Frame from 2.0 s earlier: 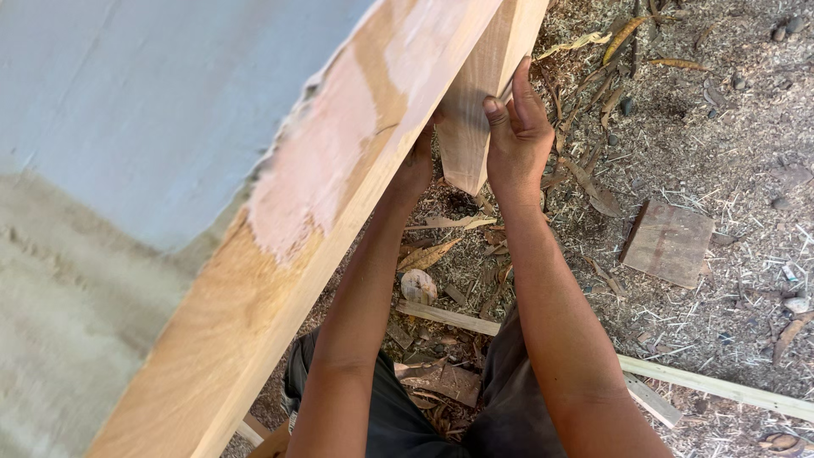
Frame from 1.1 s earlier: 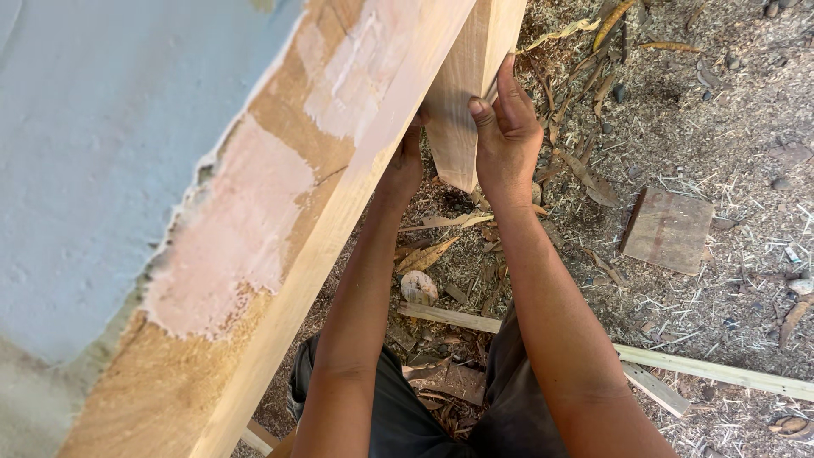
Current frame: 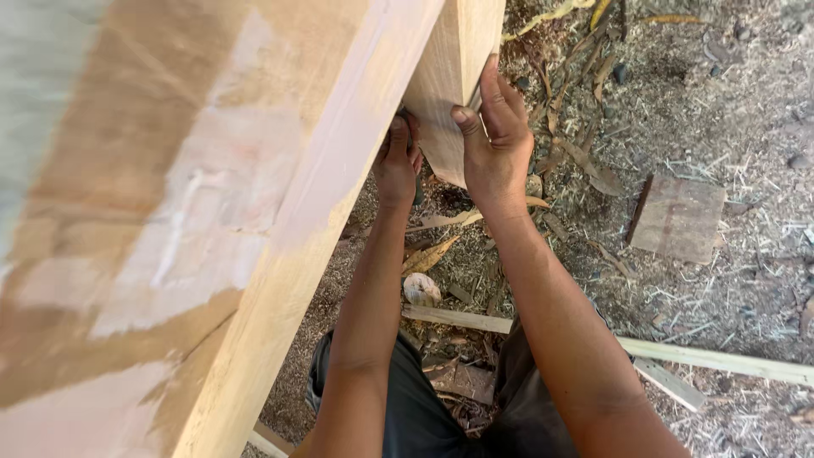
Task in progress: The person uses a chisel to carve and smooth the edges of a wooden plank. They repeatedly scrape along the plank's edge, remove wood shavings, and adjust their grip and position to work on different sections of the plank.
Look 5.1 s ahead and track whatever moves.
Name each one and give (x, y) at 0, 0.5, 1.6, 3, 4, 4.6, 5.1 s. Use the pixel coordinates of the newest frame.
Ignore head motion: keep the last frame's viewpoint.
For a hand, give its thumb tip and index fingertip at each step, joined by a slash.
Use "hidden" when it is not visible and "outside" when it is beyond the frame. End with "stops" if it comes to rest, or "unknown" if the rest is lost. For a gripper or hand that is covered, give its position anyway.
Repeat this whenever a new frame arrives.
left hand: (397, 118)/(418, 130) (407, 124)/(402, 121) (405, 127)/(406, 133) (403, 100)/(408, 103) (407, 118)/(408, 107) (406, 113)/(410, 107) (383, 116)/(377, 97)
right hand: (458, 112)/(488, 60) (459, 108)/(490, 53) (457, 105)/(488, 54) (459, 102)/(492, 49) (463, 100)/(497, 48) (460, 102)/(495, 50) (458, 98)/(485, 44)

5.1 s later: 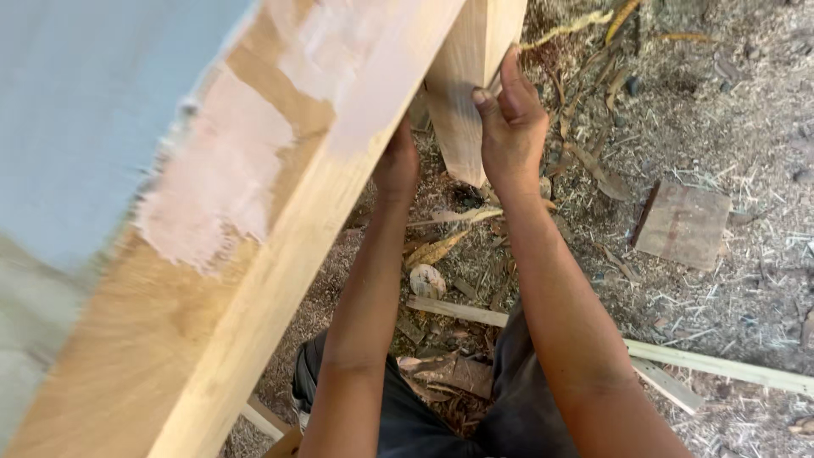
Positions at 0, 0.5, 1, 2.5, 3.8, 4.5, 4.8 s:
left hand: (402, 107)/(398, 90) (412, 82)/(411, 76) (402, 132)/(393, 125) (399, 104)/(405, 99) (396, 79)/(392, 56) (400, 95)/(414, 101) (413, 88)/(420, 80)
right hand: (476, 90)/(505, 40) (474, 95)/(507, 43) (481, 90)/(510, 42) (473, 92)/(504, 42) (468, 88)/(491, 42) (413, 144)/(424, 118) (420, 116)/(407, 128)

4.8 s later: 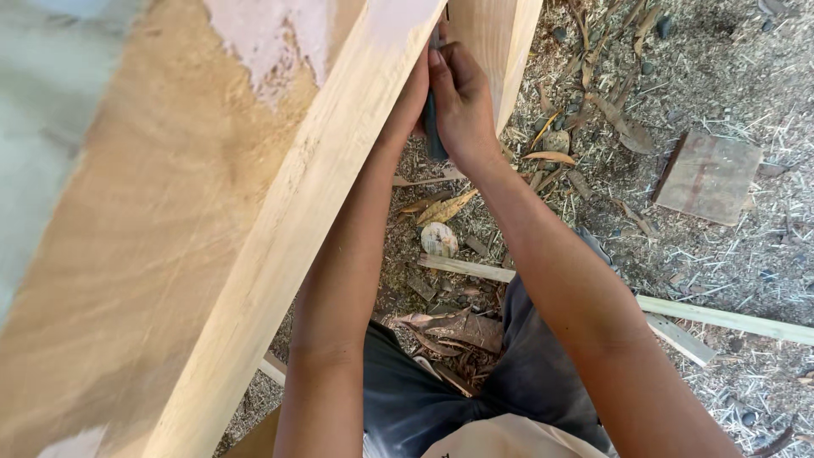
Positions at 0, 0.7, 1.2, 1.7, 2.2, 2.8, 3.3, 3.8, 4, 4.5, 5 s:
green-handled chisel: (432, 89) (431, 82) (439, 97) (438, 90) (435, 86) (441, 104) (441, 93) (444, 72) (443, 72) (444, 72) (445, 95)
left hand: (428, 29)/(435, 21) (430, 27)/(437, 32) (438, 25)/(446, 36) (432, 2)/outside (422, 1)/(444, 15) (435, 26)/(450, 33) (426, 23)/outside outside outside (420, 1)/(449, 11) (426, 4)/(452, 25)
right hand: (437, 55)/(423, 71) (442, 20)/(414, 16) (449, 47)/(431, 31) (446, 34)/(424, 14) (440, 23)/(412, 17) (446, 55)/(426, 41) (444, 41)/(424, 22) (448, 11)/(418, 29) (447, 5)/(416, 21) (448, 8)/(423, 37) (448, 47)/(429, 33)

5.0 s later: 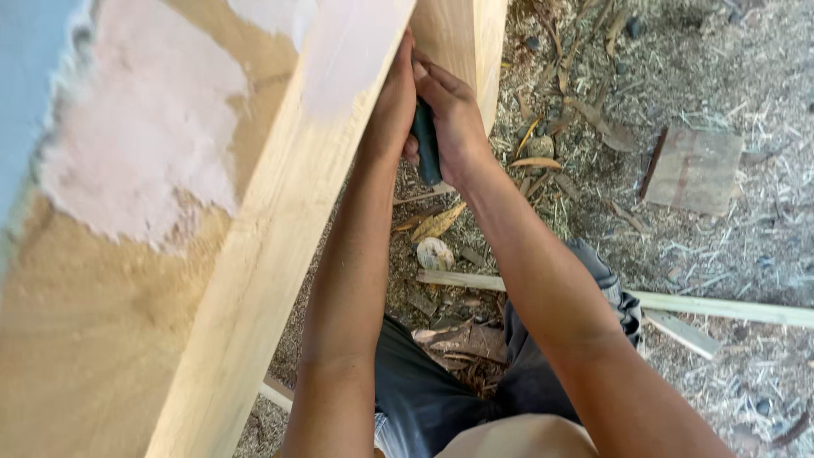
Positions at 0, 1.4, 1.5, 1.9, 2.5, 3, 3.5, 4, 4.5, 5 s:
green-handled chisel: (422, 117) (466, 191) (464, 192) (442, 239) (436, 235) (445, 199) (455, 180) (442, 195) (458, 165) (458, 168)
left hand: (395, 33)/(423, 48) (409, 58)/(410, 43) (408, 75)/(413, 72) (402, 38)/(418, 53) (392, 53)/(404, 51) (385, 116)/(388, 134) (341, 33)/(336, 11) (326, 56)/(331, 23) (322, 59)/(325, 31) (332, 69)/(341, 44)
right hand: (418, 73)/(400, 61) (474, 155)/(457, 179) (472, 160)/(453, 184) (439, 208)/(430, 231) (431, 209)/(426, 225) (457, 167)/(438, 184) (483, 145)/(424, 178) (464, 143)/(404, 193) (495, 118)/(430, 138) (495, 119)/(432, 143)

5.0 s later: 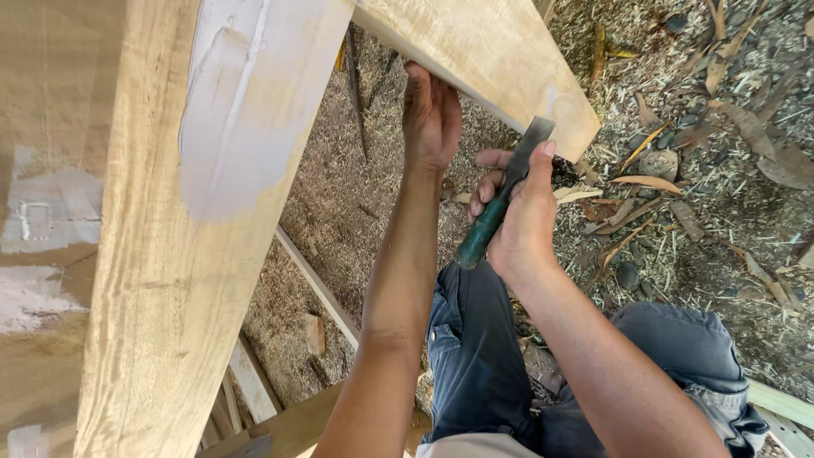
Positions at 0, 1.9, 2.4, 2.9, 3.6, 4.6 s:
green-handled chisel: (505, 192) (575, 229) (579, 204) (514, 277) outside hidden
right hand: (555, 145)/(483, 162) (575, 167)/(555, 208) (629, 152)/(578, 215) (653, 226)/(525, 276) outside unknown

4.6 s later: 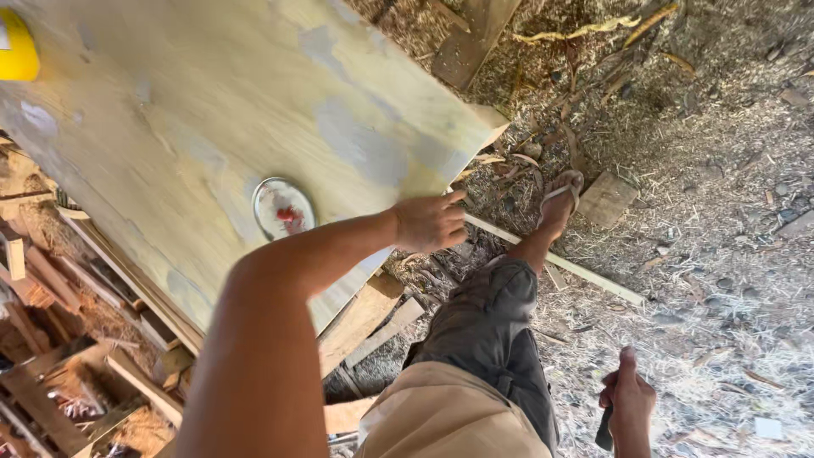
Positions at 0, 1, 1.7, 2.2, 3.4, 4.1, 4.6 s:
green-handled chisel: (616, 398) (658, 328) (633, 314) (690, 281) (571, 48) (483, 69) (456, 82)
left hand: (449, 245)/(446, 232) (420, 301)/(419, 287) (432, 297)/(422, 287) (447, 281)/(448, 269) (473, 176)/(482, 175) (462, 144)/(442, 151) (466, 128)/(449, 133)
right hand: (628, 348)/(609, 379) (657, 294)/(651, 320) (627, 285)/(618, 296) (706, 250)/(671, 256) (561, 44)/(546, 43) (497, 64)/(463, 58) (471, 72)/(435, 76)

